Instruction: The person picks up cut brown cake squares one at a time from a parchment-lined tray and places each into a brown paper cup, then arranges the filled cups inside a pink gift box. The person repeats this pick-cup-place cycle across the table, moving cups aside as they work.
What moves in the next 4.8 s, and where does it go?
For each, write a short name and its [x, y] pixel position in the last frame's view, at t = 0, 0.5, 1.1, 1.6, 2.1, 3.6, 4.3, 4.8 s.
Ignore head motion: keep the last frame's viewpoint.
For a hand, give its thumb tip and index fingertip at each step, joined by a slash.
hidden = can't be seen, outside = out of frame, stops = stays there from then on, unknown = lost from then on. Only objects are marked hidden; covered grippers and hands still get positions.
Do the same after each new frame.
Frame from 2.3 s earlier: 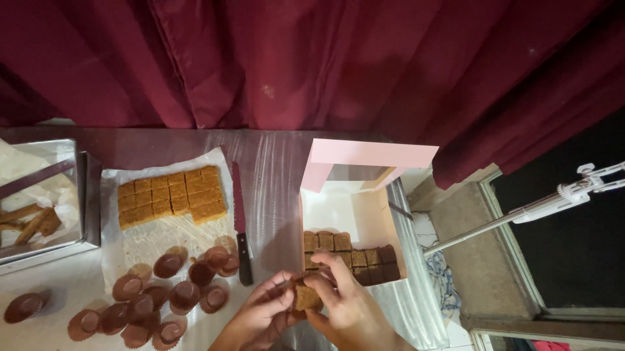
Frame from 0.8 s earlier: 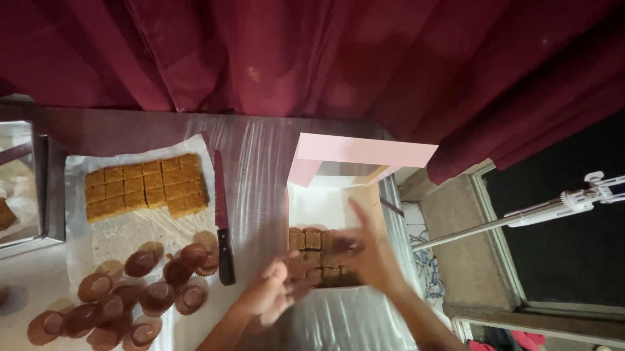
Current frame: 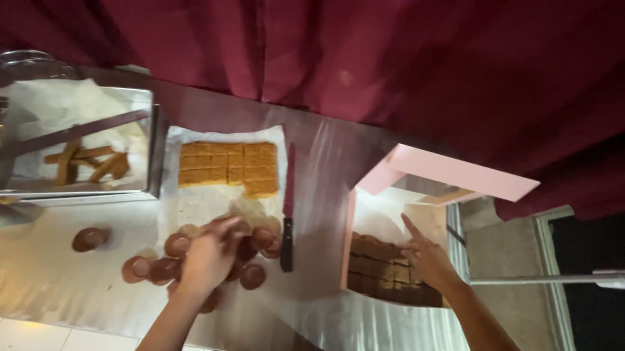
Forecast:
brown cake square: [253, 187] [253, 187] [256, 181] [251, 195] [264, 236] [338, 286] [358, 293] [430, 246]
brown paper cup: [250, 232] [237, 229] [188, 235] [203, 228] [247, 248] [342, 307] [363, 307] [431, 250]
left hand: [240, 235]/[238, 221] [245, 226]/[243, 219] [194, 235]/[189, 233] [205, 227]/[206, 216] [255, 242]/[268, 232] [323, 281]/[337, 259] [337, 282]/[346, 266] [324, 262]/[336, 258]
right hand: [405, 253]/[405, 214] [339, 233]/[333, 215] [262, 200]/[248, 197] [250, 210]/[250, 172] [262, 248]/[281, 212] [331, 325]/[368, 253] [349, 313]/[386, 259] [425, 254]/[431, 209]

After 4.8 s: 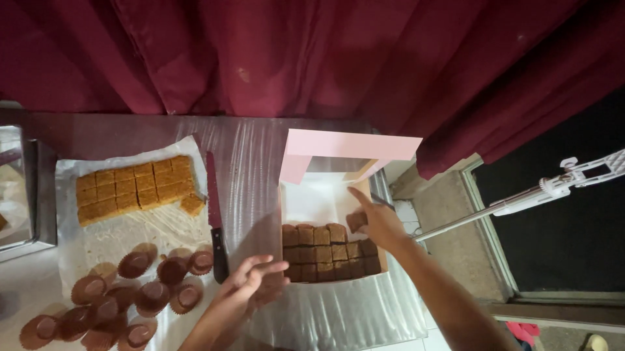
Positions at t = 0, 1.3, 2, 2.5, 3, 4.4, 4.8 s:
brown cake square: [357, 221] [347, 230] stops
brown cake square: [192, 204] [193, 206] [202, 215] [236, 253] [273, 266] [304, 282] [298, 298]
brown paper cup: [200, 261] [199, 264] [159, 264] [226, 269] [260, 276] [290, 292] [292, 318]
left hand: [256, 269]/[271, 260] [188, 263]/[194, 251] [156, 264]/[159, 251] [220, 260]/[229, 247] [246, 261]/[264, 257] [282, 298]/[279, 286] [271, 307]/[273, 277]
right hand: [357, 230]/[351, 186] [215, 216]/[188, 204] [183, 232]/[186, 209] [223, 268]/[231, 238] [269, 286]/[267, 256] [290, 295]/[295, 269] [286, 340]/[291, 264]

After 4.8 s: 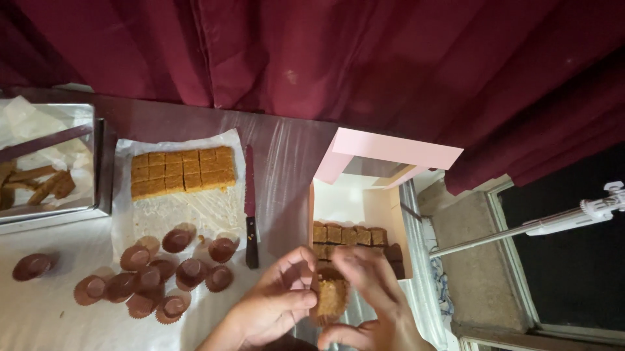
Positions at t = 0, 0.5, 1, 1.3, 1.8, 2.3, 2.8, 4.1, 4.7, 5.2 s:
brown cake square: [331, 295] [329, 296] [343, 280] [359, 267] [378, 252] [391, 241] hidden [390, 239] stops
brown paper cup: [329, 312] [322, 303] [340, 288] hidden hidden hidden hidden hidden hidden hidden
brown cake square: [140, 190] [140, 190] [140, 190] [140, 190] [140, 190] [140, 190] [140, 190] [141, 188] [147, 207] [121, 221]
brown paper cup: [135, 257] [135, 257] [135, 257] [135, 257] [135, 257] [135, 257] [135, 257] [110, 282] [128, 244] [140, 242]
left hand: [310, 298]/[313, 270] [309, 294]/[318, 269] [318, 281]/[324, 266] [298, 271]/[306, 260] [283, 274]/[290, 265] [271, 274]/[281, 269] [236, 287]/[240, 273] [111, 276]/[110, 272] [125, 241]/[123, 236] [143, 236]/[156, 226]
right hand: [320, 333]/[334, 259] [318, 319]/[363, 248] [345, 288]/[351, 232] [389, 228]/[372, 188] [390, 225]/[359, 207] [394, 241]/[373, 212] [393, 238]/[366, 210] [147, 196]/[140, 192] [158, 215]/[149, 198] [125, 234]/[133, 208]

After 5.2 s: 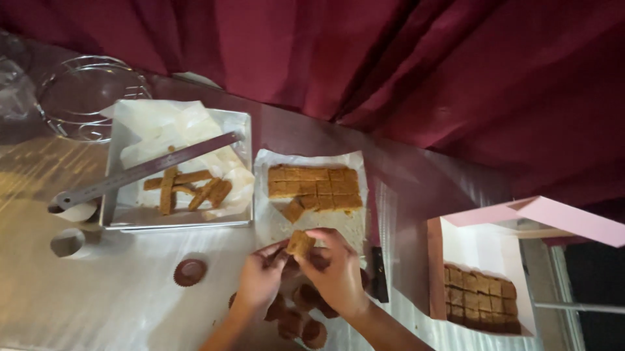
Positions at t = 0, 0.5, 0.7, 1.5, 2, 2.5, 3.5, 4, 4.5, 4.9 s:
brown cake square: [300, 244] [317, 269] [333, 274] [417, 308] [438, 326] [461, 261] [445, 257] stops
brown paper cup: [284, 258] [307, 274] [323, 276] [420, 325] [442, 337] [463, 268] hidden hidden hidden hidden
brown cake square: [293, 211] [293, 211] [293, 211] [293, 211] [293, 211] [293, 211] [293, 211] [295, 211] [299, 218] [345, 269]
brown paper cup: [320, 263] [320, 263] [320, 263] [320, 263] [320, 263] [320, 263] [310, 260] [300, 269] [278, 267] [316, 273]
left hand: [286, 252]/[294, 243] [297, 259]/[312, 257] [304, 260]/[326, 261] [409, 305]/[415, 286] [417, 321]/[416, 299] [411, 292]/[412, 283] [310, 261]/[299, 250] [295, 266]/[300, 260] [277, 266]/[282, 255] [321, 271]/[328, 260]
right hand: [300, 258]/[308, 232] [324, 287]/[325, 257] [339, 293]/[343, 263] [431, 348]/[467, 276] [451, 348]/[466, 286] [454, 274]/[461, 243] [448, 256]/[450, 238] [323, 228]/[310, 209] [307, 230]/[294, 212] [346, 283]/[362, 246]

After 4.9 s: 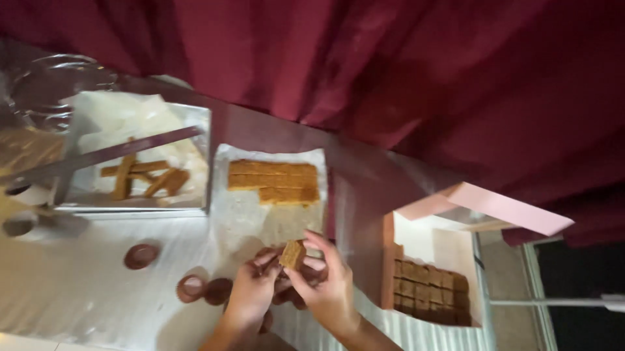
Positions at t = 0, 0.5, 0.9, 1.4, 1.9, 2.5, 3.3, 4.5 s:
brown cake square: [292, 255] [359, 285] [390, 297] [405, 309] [420, 320] [420, 302] [412, 249] [416, 250]
brown paper cup: [272, 263] [354, 293] [387, 307] [408, 325] [418, 326] [417, 308] hidden hidden
brown paper cup: [276, 256] [276, 256] [276, 256] [276, 256] [276, 256] [276, 256] [268, 257] [241, 270]
left hand: [277, 261]/[286, 251] [338, 270]/[348, 269] [363, 285]/[364, 284] [398, 307]/[394, 286] [401, 312]/[399, 295] [390, 296]/[392, 287] [267, 252]/[262, 243] [236, 263]/[237, 258]
right hand: [290, 269]/[307, 233] [371, 303]/[383, 277] [413, 315]/[422, 293] outside/[446, 289] [418, 338]/[457, 280] [414, 315]/[442, 265] [410, 247]/[413, 237] [275, 201]/[269, 204]

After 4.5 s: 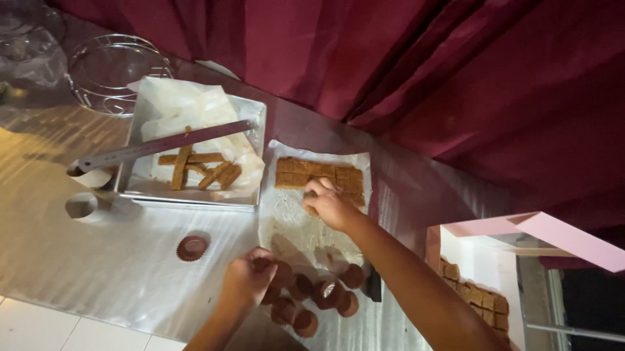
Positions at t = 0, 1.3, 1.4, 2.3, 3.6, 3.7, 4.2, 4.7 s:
brown cake square: [311, 205] [403, 299] [410, 302] [461, 334] [495, 287] [487, 273] [468, 270] [467, 277]
brown paper cup: [276, 272] [381, 296] [386, 298] [434, 338] [469, 288] [464, 273] hidden hidden
brown paper cup: [352, 276] [352, 276] [352, 276] [352, 276] [352, 276] [352, 276] [352, 276] [335, 275]
left hand: [273, 265]/[273, 260] [376, 282]/[388, 281] [381, 285]/[391, 283] [439, 332]/[431, 313] [433, 307]/[430, 295] [423, 303]/[420, 291] [328, 284]/[327, 273] [334, 260]/[326, 258]
right hand: [313, 206]/[306, 208] [414, 315]/[433, 280] [422, 319]/[442, 283] outside/[488, 309] [473, 291]/[492, 251] [471, 281]/[485, 242] [458, 270]/[455, 239] [467, 275]/[463, 246]

